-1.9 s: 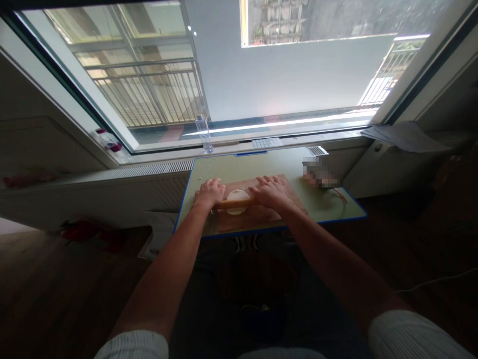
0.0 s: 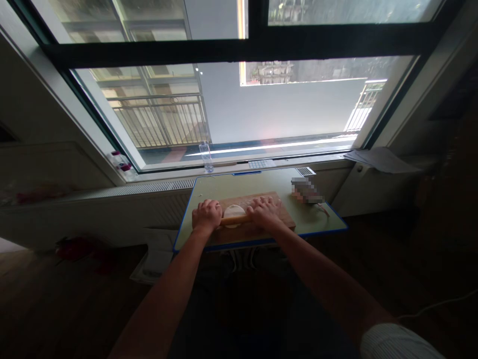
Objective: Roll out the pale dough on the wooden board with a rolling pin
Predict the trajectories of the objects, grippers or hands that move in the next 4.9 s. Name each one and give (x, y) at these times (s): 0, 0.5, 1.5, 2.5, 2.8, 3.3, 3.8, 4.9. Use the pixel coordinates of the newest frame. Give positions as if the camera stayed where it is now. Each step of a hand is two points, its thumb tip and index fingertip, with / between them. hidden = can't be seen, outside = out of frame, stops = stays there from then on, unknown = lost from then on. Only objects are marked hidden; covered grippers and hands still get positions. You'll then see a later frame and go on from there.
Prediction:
wooden rolling pin: (235, 219) (235, 216) (235, 208) (235, 211) (235, 212) (235, 214) (235, 216) (234, 210)
left hand: (217, 206)/(219, 205) (220, 201)/(220, 199) (219, 188)/(220, 189) (222, 193)/(220, 195) (221, 195)/(220, 197) (220, 198)/(221, 201) (221, 204)/(222, 202) (217, 195)/(218, 195)

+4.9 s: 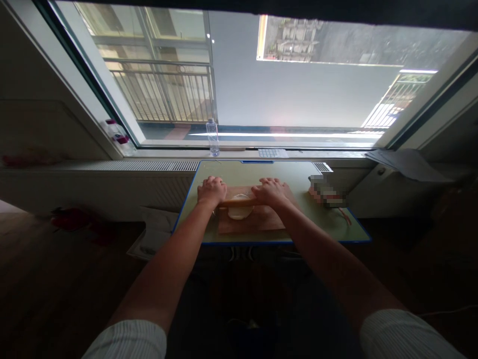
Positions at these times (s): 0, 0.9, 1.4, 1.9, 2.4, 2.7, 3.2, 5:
wooden rolling pin: (240, 202) (240, 201) (240, 203) (241, 207) (242, 211) (243, 213) (243, 216) (239, 201)
left hand: (222, 184)/(223, 184) (224, 180)/(224, 181) (224, 186)/(224, 187) (224, 191)/(224, 191) (224, 199)/(224, 195) (224, 203)/(224, 200) (225, 207)/(224, 203) (223, 180)/(223, 181)

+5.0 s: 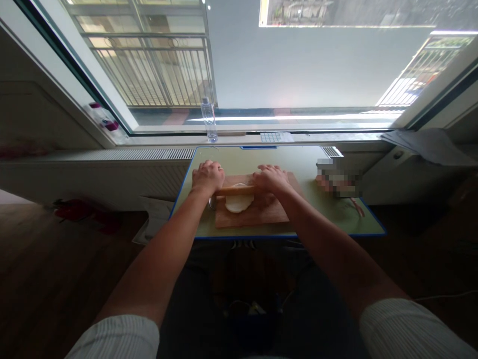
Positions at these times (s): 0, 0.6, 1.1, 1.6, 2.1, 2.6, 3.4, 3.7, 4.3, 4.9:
wooden rolling pin: (238, 191) (238, 190) (239, 194) (240, 195) (241, 198) (244, 202) (245, 204) (240, 197) (233, 191) (233, 190)
left hand: (220, 169)/(220, 170) (221, 169)/(221, 169) (222, 174)/(222, 175) (223, 179)/(224, 179) (224, 185)/(225, 183) (226, 191)/(225, 187) (226, 198)/(226, 191) (222, 190)/(222, 184) (213, 183)/(213, 178) (213, 180)/(214, 179)
right hand: (257, 174)/(257, 170) (254, 172)/(257, 167) (255, 175)/(258, 169) (256, 178)/(259, 171) (258, 182)/(260, 175) (262, 188)/(261, 186) (262, 188)/(263, 185) unknown

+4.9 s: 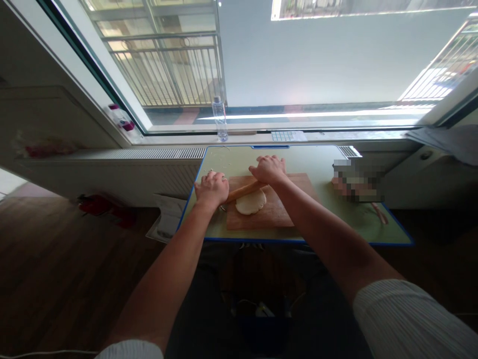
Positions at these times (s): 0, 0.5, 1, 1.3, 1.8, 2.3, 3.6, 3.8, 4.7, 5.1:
wooden rolling pin: (243, 190) (248, 198) (250, 204) (251, 194) (251, 199) (242, 197) (260, 214) (259, 208) (259, 203) (263, 212)
wooden cutting board: (268, 200) (268, 200) (268, 200) (268, 200) (270, 204) (270, 205) (277, 220) stops
pale round dough: (250, 200) (250, 200) (250, 200) (250, 200) (250, 203) (250, 205) (259, 223) stops
left hand: (223, 180)/(224, 179) (232, 187)/(231, 182) (234, 188)/(235, 183) (238, 176)/(239, 175) (240, 183)/(236, 184) (206, 188)/(207, 189) (246, 194)/(243, 189) (245, 188)/(243, 184) (244, 183)/(242, 181) (244, 197)/(242, 193)
right hand: (252, 167)/(257, 163) (264, 184)/(264, 184) (265, 208)/(269, 197) (266, 191)/(270, 184) (268, 198)/(270, 195) (272, 206)/(273, 198) (276, 217)/(278, 208) (280, 201)/(280, 200) (281, 190)/(280, 187) (285, 204)/(284, 195)

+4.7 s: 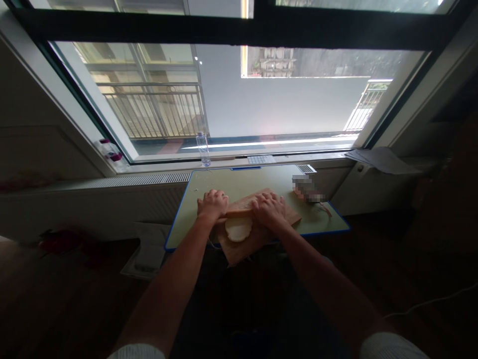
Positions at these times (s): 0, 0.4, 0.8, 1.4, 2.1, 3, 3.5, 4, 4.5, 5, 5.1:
wooden rolling pin: (239, 213) (242, 220) (240, 215) (241, 219) (238, 212) (240, 218) (240, 218) (241, 220) (242, 217) (242, 226) (242, 225)
left hand: (226, 197)/(224, 197) (226, 208)/(225, 206) (225, 202)/(224, 199) (226, 209)/(225, 205) (225, 197)/(224, 194) (228, 211)/(224, 205) (227, 211)/(225, 204) (229, 213)/(228, 205) (228, 207)/(227, 202) (226, 214)/(229, 204) (228, 211)/(231, 200)
right hand: (255, 200)/(255, 199) (258, 210)/(258, 205) (255, 202)/(255, 200) (257, 211)/(258, 204) (254, 198)/(254, 196) (254, 209)/(257, 201) (254, 209)/(256, 203) (257, 219)/(261, 206) (254, 215)/(260, 203) (255, 214)/(259, 211) (253, 212)/(256, 206)

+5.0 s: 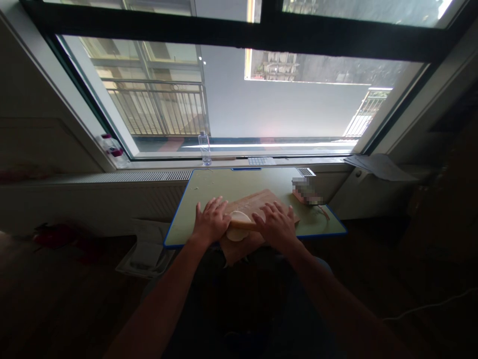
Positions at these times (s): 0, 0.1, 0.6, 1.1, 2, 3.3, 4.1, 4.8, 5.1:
wooden rolling pin: (241, 225) (241, 224) (240, 215) (241, 222) (241, 213) (239, 214) (240, 218) (240, 217) (238, 212)
left hand: (226, 213)/(229, 202) (228, 210)/(231, 199) (232, 197)/(233, 191) (231, 207)/(230, 200) (229, 193)/(228, 192) (228, 195)/(227, 194) (229, 204)/(228, 200) (230, 202)/(228, 196) (228, 192)/(225, 191)
right hand: (255, 214)/(258, 211) (253, 211)/(256, 205) (252, 198)/(255, 196) (253, 210)/(254, 205) (253, 196)/(255, 192) unknown

